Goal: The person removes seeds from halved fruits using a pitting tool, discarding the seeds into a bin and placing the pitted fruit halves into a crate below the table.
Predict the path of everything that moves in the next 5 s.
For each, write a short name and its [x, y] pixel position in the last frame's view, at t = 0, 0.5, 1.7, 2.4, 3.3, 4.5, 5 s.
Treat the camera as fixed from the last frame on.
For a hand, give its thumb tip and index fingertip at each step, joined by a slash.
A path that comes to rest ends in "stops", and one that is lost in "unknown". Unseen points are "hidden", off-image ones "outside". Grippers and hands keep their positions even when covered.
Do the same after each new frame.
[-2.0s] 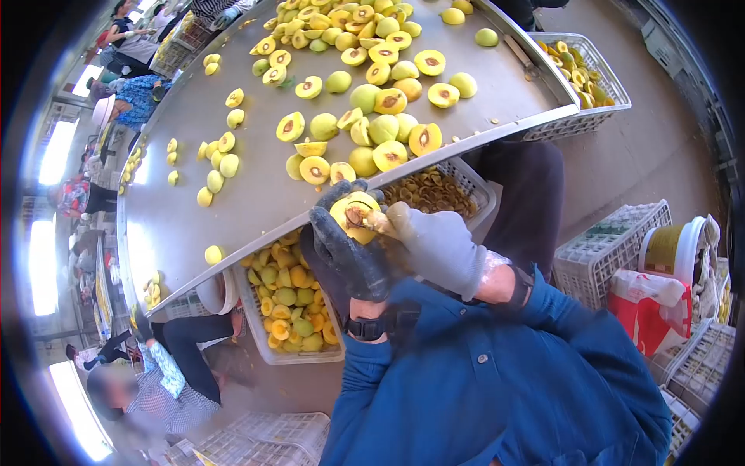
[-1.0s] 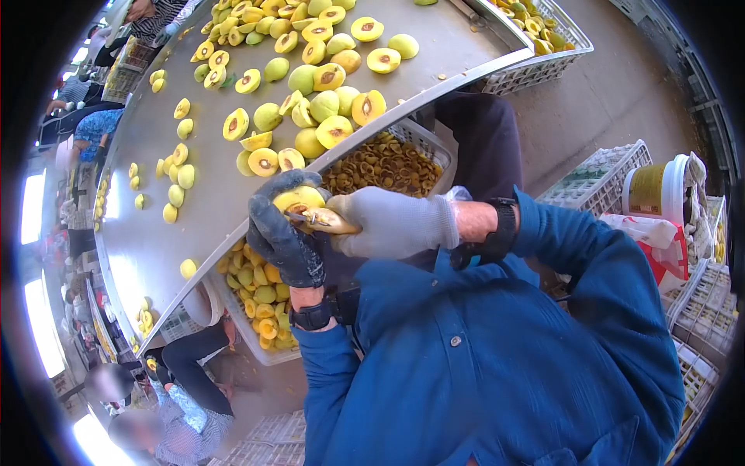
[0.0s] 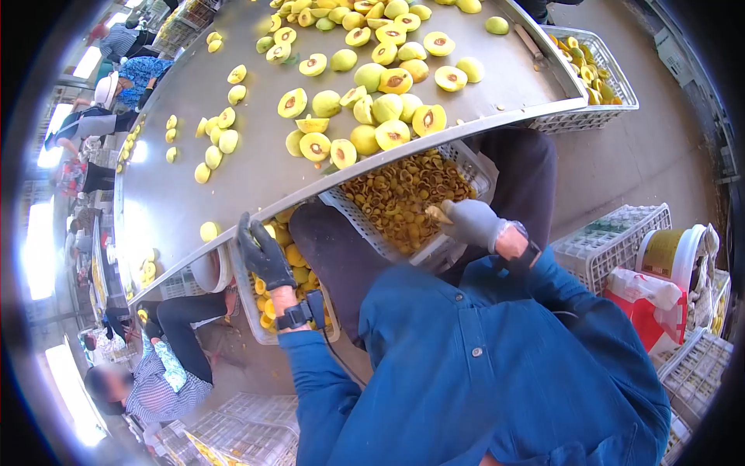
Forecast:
wooden-handled pitting tool: [438, 214] [414, 196] [401, 180] [389, 182] [389, 190] [408, 213] [392, 218]
yellow peach half: [314, 147] [319, 138] [383, 158] [373, 162] [367, 175] [400, 188] [382, 191]
left hand: [258, 219]/[252, 212] [322, 141]/[309, 128] [342, 152]/[369, 129] [327, 153]/[358, 131] [358, 179]/[350, 158] [357, 175]/[387, 163] [339, 174]/[383, 166]
right hand: [442, 220]/[450, 216] [418, 209]/[419, 200] [415, 209]/[425, 191] [405, 207]/[409, 189] [406, 213]/[412, 194] [412, 232]/[411, 222] [401, 240]/[398, 231]

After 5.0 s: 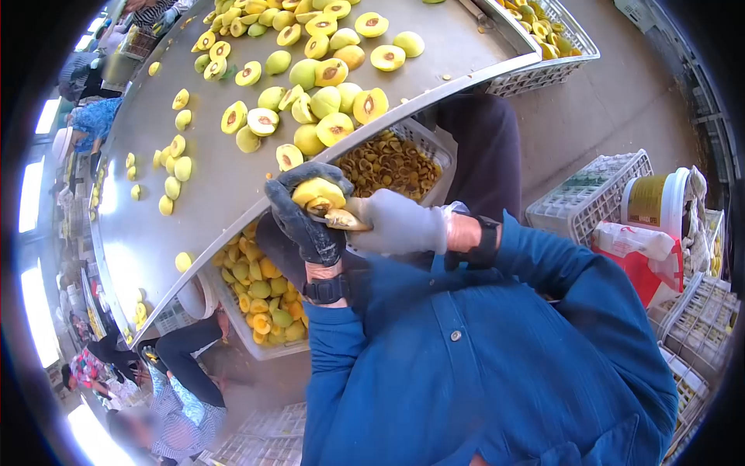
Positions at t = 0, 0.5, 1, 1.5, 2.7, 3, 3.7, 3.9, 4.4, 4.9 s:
wooden-handled pitting tool: [341, 219] [341, 212] [390, 186] [398, 201] [337, 197] [337, 205] [381, 180] [398, 180] [405, 186] [317, 185]
yellow peach half: [318, 196] [291, 208] hidden hidden hidden hidden hidden hidden hidden hidden
yellow peach half: [289, 157] [289, 157] [289, 157] [289, 157] [302, 196] [308, 193] [276, 214] [246, 266] hidden hidden
pale yellow peach half: [263, 121] [263, 121] [263, 121] [263, 121] [263, 121] [263, 121] [263, 121] [263, 121] [262, 122] [263, 180]
left hand: [272, 188]/[317, 169] [245, 207]/[280, 187] [242, 218]/[234, 220] [237, 214]/[222, 209] [254, 198]/[279, 161] [257, 192]/[284, 154] [239, 211]/[249, 189] [222, 260]/[221, 250] [257, 139]/[241, 123] [274, 180]/[259, 165]
right hand: [355, 240]/[350, 231] [351, 235]/[350, 236] [394, 195]/[400, 184] [405, 212]/[409, 200] [358, 212]/[360, 196] [346, 223]/[355, 210] [379, 194]/[389, 185] [402, 190]/[410, 178] [407, 198]/[415, 187] [323, 207]/[333, 188]

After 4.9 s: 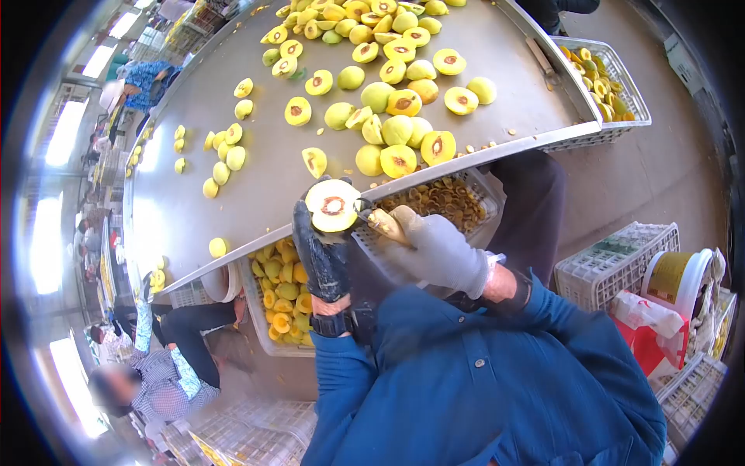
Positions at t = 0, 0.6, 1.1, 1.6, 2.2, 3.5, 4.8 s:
wooden-handled pitting tool: [383, 223] [401, 221] [405, 220] [410, 234] [417, 263] [350, 257] [389, 178]
pale yellow peach half: [332, 205] [386, 216] [390, 206] [398, 208] [431, 243] hidden hidden
yellow-green peach half: [314, 162] [314, 162] [314, 162] [314, 162] [314, 162] [314, 162] [364, 183]
left hand: [342, 207]/[328, 188] [385, 205]/[373, 178] [371, 190]/[369, 166] [378, 203]/[384, 181] [410, 227]/[424, 216] [335, 262]/[333, 238] [358, 181]/[353, 165]
right hand: [385, 244]/[397, 228] [410, 256]/[426, 235] [409, 247]/[422, 228] [413, 259]/[417, 244] [429, 296]/[428, 296] [350, 272]/[352, 261] [381, 204]/[387, 168]

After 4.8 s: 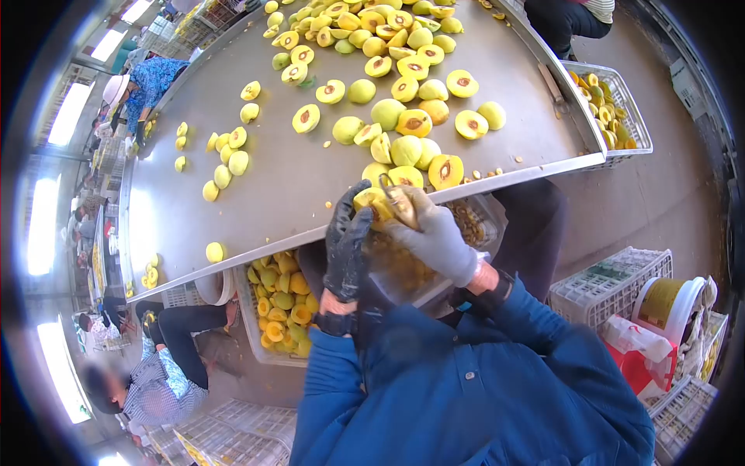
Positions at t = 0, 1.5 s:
wooden-handled pitting tool: [399, 204] [397, 267]
yellow-green peach half: [372, 206] [378, 255]
left hand: [367, 204]/[363, 186] [346, 261]/[355, 223]
right hand: [389, 229]/[397, 193] [401, 290]/[414, 271]

